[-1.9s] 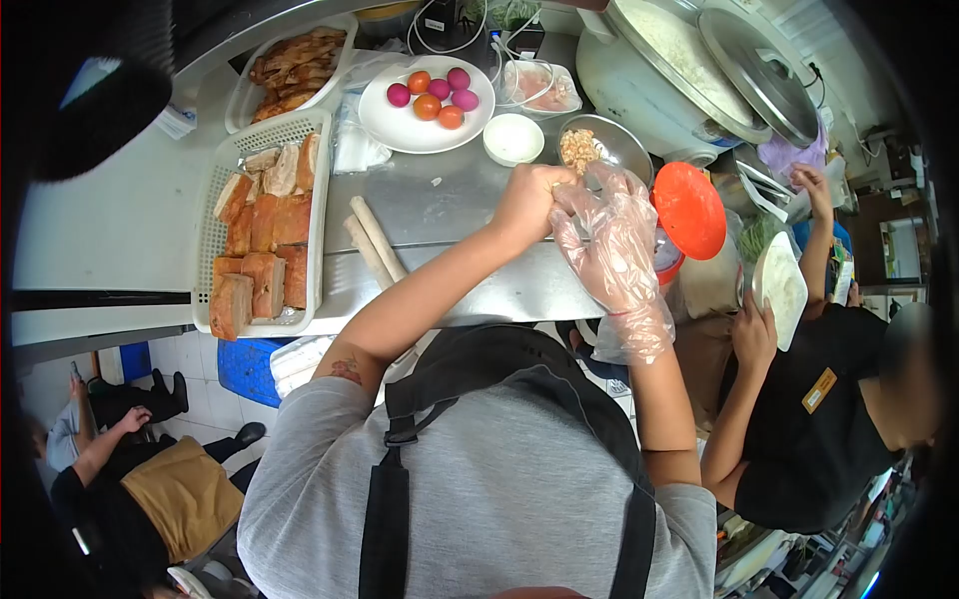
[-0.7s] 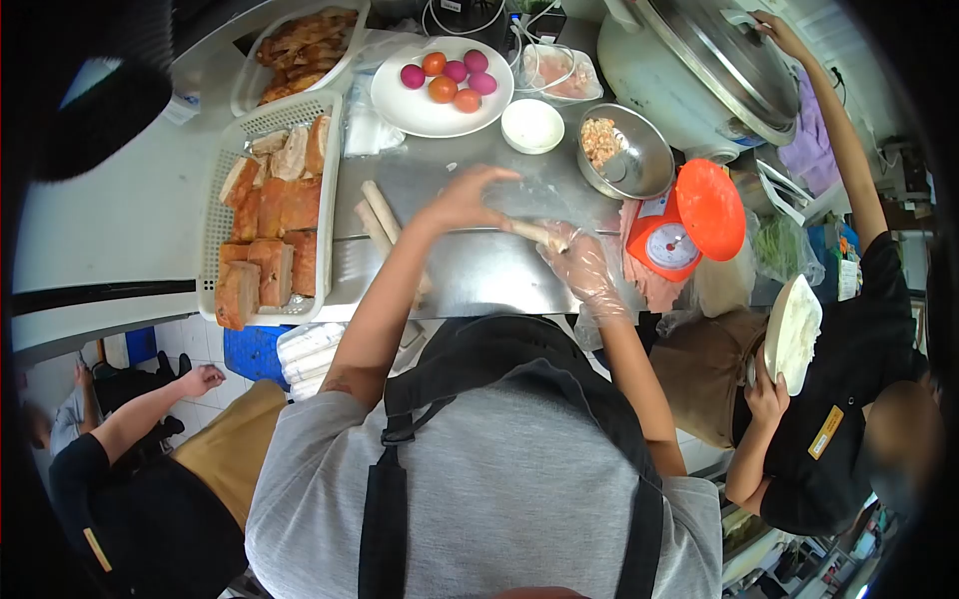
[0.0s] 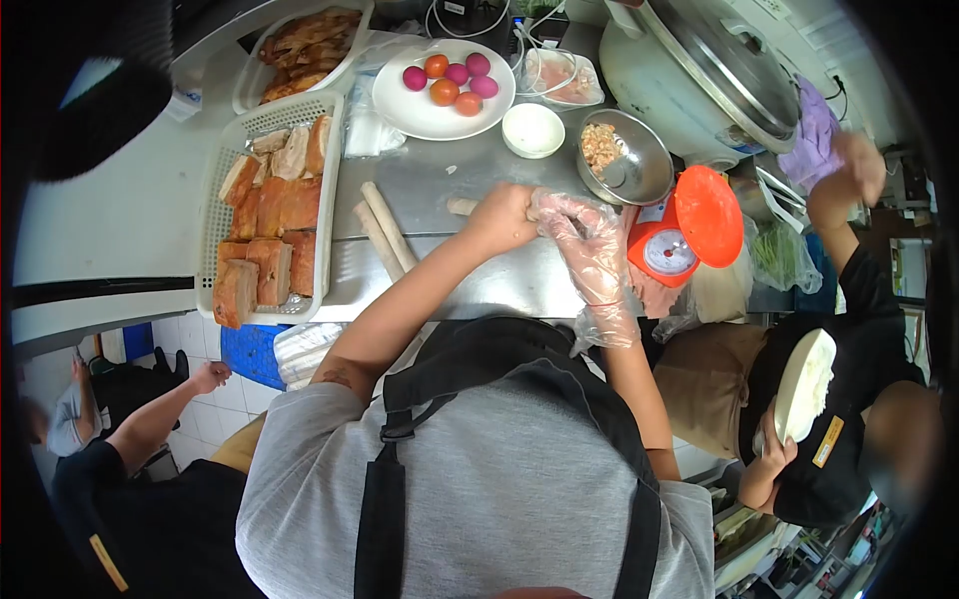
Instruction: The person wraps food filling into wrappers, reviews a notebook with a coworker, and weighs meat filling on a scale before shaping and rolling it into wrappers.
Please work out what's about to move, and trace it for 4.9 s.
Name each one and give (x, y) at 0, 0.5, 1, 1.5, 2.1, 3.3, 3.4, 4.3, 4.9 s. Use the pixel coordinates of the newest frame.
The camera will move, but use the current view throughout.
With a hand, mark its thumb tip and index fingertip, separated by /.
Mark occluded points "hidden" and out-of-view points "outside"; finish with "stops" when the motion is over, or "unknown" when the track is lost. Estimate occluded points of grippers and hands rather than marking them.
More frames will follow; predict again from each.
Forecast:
wrapped spring roll: (494, 211) (535, 209) (542, 191) (554, 208) (566, 217) (572, 209) (574, 210) (562, 205) (570, 213)
left hand: (552, 222)/(553, 207) (544, 223)/(534, 216) (567, 192)/(546, 193) (568, 217)/(561, 199) (583, 225)/(576, 213) (597, 208)/(596, 201) (598, 209)/(595, 200) (594, 211)/(585, 199) (588, 221)/(576, 213)
right hand: (546, 219)/(546, 201) (559, 219)/(553, 190) (558, 216)/(565, 202) (563, 221)/(565, 216) (581, 229)/(585, 203) (591, 214)/(594, 202) (594, 215)/(596, 202) (584, 214)/(588, 202) (563, 236)/(576, 208)

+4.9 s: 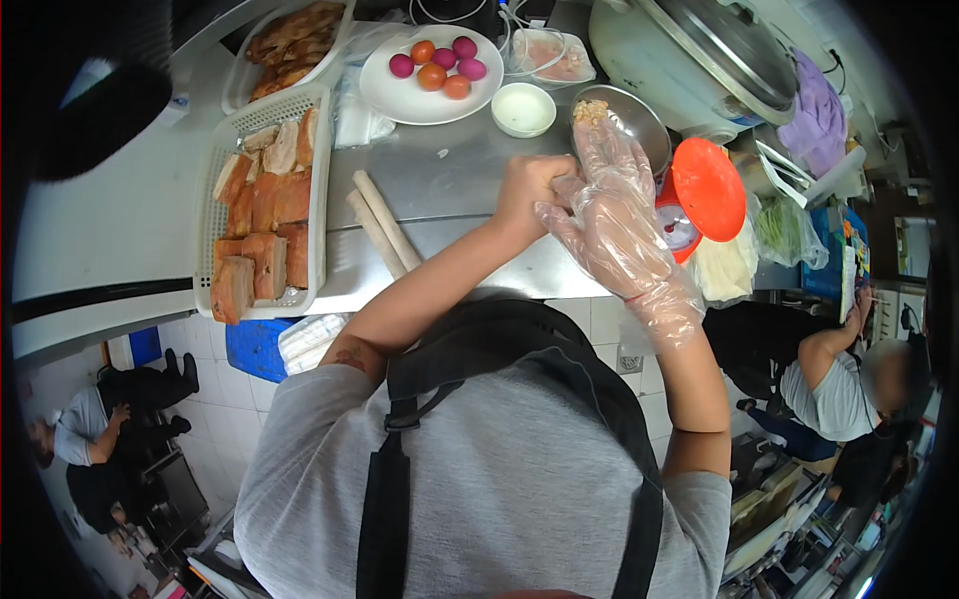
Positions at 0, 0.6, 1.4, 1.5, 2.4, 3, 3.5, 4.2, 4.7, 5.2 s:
wrapped spring roll: (562, 189) (543, 162) (484, 206) (468, 209) (410, 215) (441, 231) stops
clear plastic bag: (361, 109) (361, 109) (361, 109) (361, 109) (362, 113) (361, 38) (569, 192) (576, 207) (566, 209) (566, 202)
left hand: (580, 195)/(567, 187) (574, 174)/(548, 172) (475, 112)/(471, 143) (433, 114)/(425, 141) (359, 120)/(365, 104) (342, 48)/(327, 56) (571, 248)/(586, 228) (555, 283)/(570, 270) (552, 279)/(549, 259) (559, 276)/(544, 254)
right hand: (552, 210)/(565, 181) (548, 211)/(561, 168) (468, 196)/(470, 136) (444, 203)/(436, 161) (448, 274)/(440, 220) (587, 242)/(581, 224) (606, 237)/(598, 212) (604, 241)/(601, 222) (605, 244)/(602, 227) (600, 242)/(600, 230)

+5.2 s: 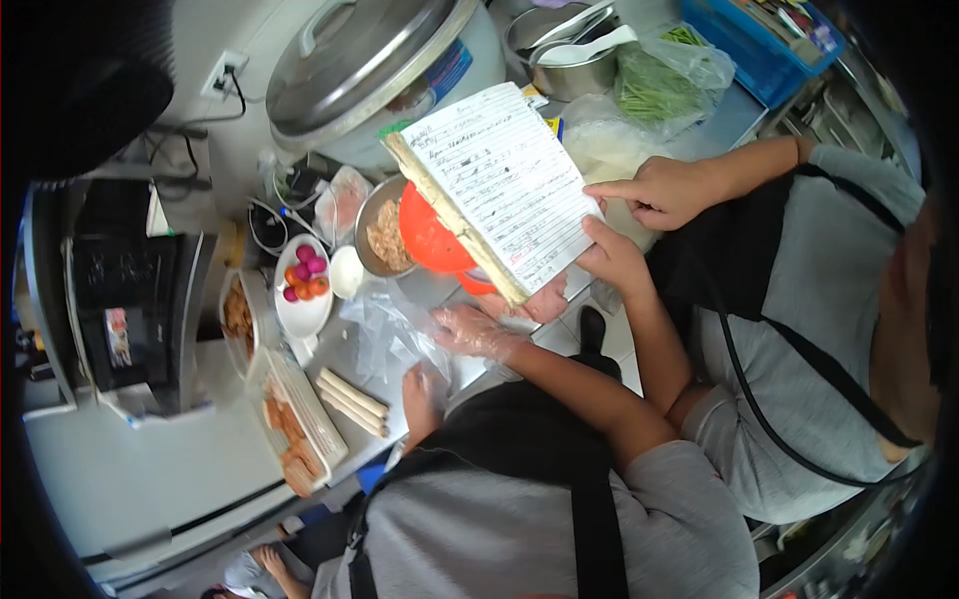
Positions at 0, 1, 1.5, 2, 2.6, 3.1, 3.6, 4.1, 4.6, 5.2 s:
clear plastic bag: (393, 329) (393, 340) (401, 343) (376, 307) (448, 374) (423, 397) (429, 365) (427, 368) (412, 348) (406, 338)
left hand: (438, 378)/(423, 366) (436, 385)/(430, 367) (329, 338)/(331, 314) (458, 219)/(478, 212) (432, 252)/(450, 236) (456, 255)/(474, 252) (493, 206)/(529, 201) (512, 199)/(555, 181) (454, 148)/(491, 121) (363, 319)/(356, 293)

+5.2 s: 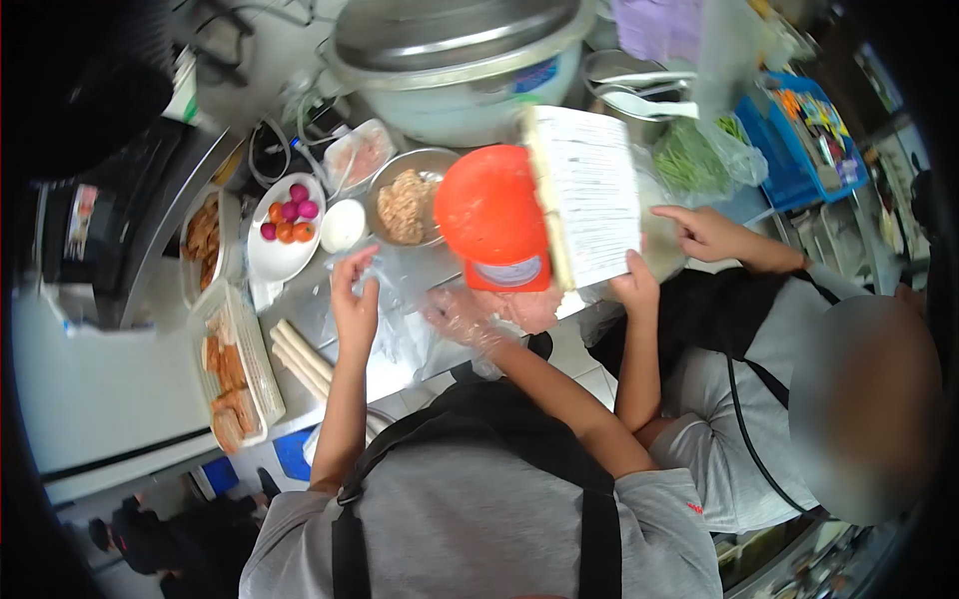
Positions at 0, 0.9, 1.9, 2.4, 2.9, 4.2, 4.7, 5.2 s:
clear plastic bag: (385, 311) (378, 291) (363, 288) (374, 298) stops
left hand: (372, 282)/(374, 252) (315, 323)/(278, 304) (337, 340)/(315, 314) (292, 326)/(276, 318) (297, 319)/(292, 312) (347, 323)/(339, 299) (524, 482)/(541, 481) (630, 518)/(659, 519)
right hand: (425, 312)/(426, 296) (412, 339)/(426, 324) (431, 339)/(431, 302) (423, 354)/(405, 341) (445, 351)/(427, 324) (492, 373)/(489, 353) (551, 511)/(561, 503) (595, 508)/(601, 498)

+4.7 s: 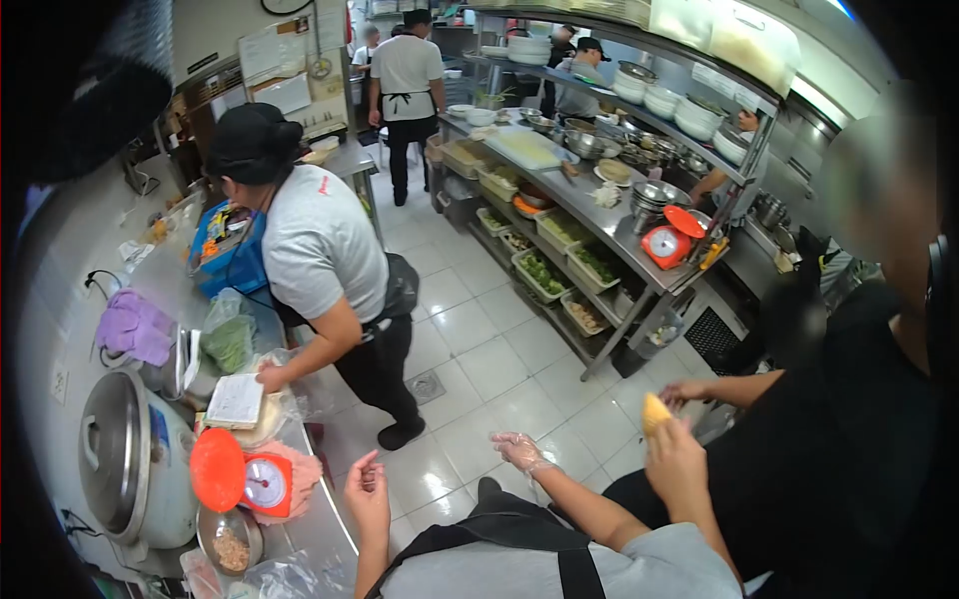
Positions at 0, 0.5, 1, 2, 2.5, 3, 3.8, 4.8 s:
left hand: (381, 469)/(375, 454) (353, 375)/(343, 353) (251, 365)/(255, 351) (163, 239)/(167, 224) (247, 402)/(244, 396) (258, 403)/(252, 394) (243, 410)/(248, 406) (229, 385)/(223, 378)
right hand: (495, 447)/(490, 440) (490, 408)/(484, 405) (508, 432)/(502, 435) (570, 463)/(566, 458) (552, 449)/(549, 449) (546, 440)/(543, 437) (555, 440)/(552, 442) (569, 473)/(565, 469)

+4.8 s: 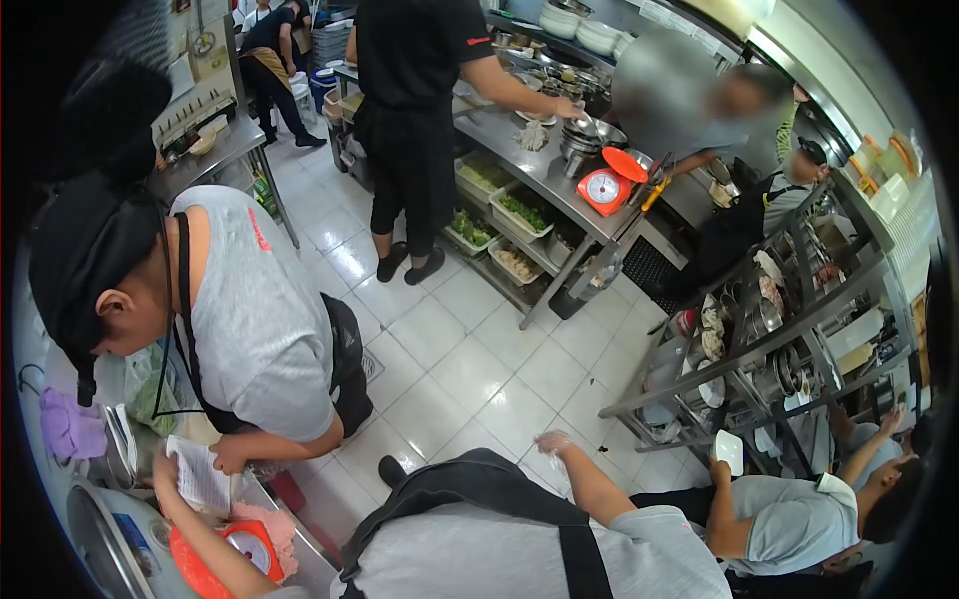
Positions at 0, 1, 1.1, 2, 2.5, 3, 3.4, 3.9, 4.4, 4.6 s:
left hand: (171, 451)/(163, 442) (230, 479)/(223, 474) (233, 478)/(229, 475) (276, 522)/(265, 513) (391, 587)/(378, 583) (232, 565)/(217, 551) (192, 492)/(189, 489) (200, 450)/(193, 449) (155, 444)/(159, 430) (169, 438)/(170, 434)
right hand: (540, 449)/(533, 443) (531, 427)/(524, 420) (529, 427)/(524, 420) (495, 420)/(490, 416) (464, 424)/(458, 423) (456, 445)/(456, 444) (496, 447)/(493, 448) (468, 416)/(466, 415) (487, 421)/(483, 419) (501, 435)/(495, 432)

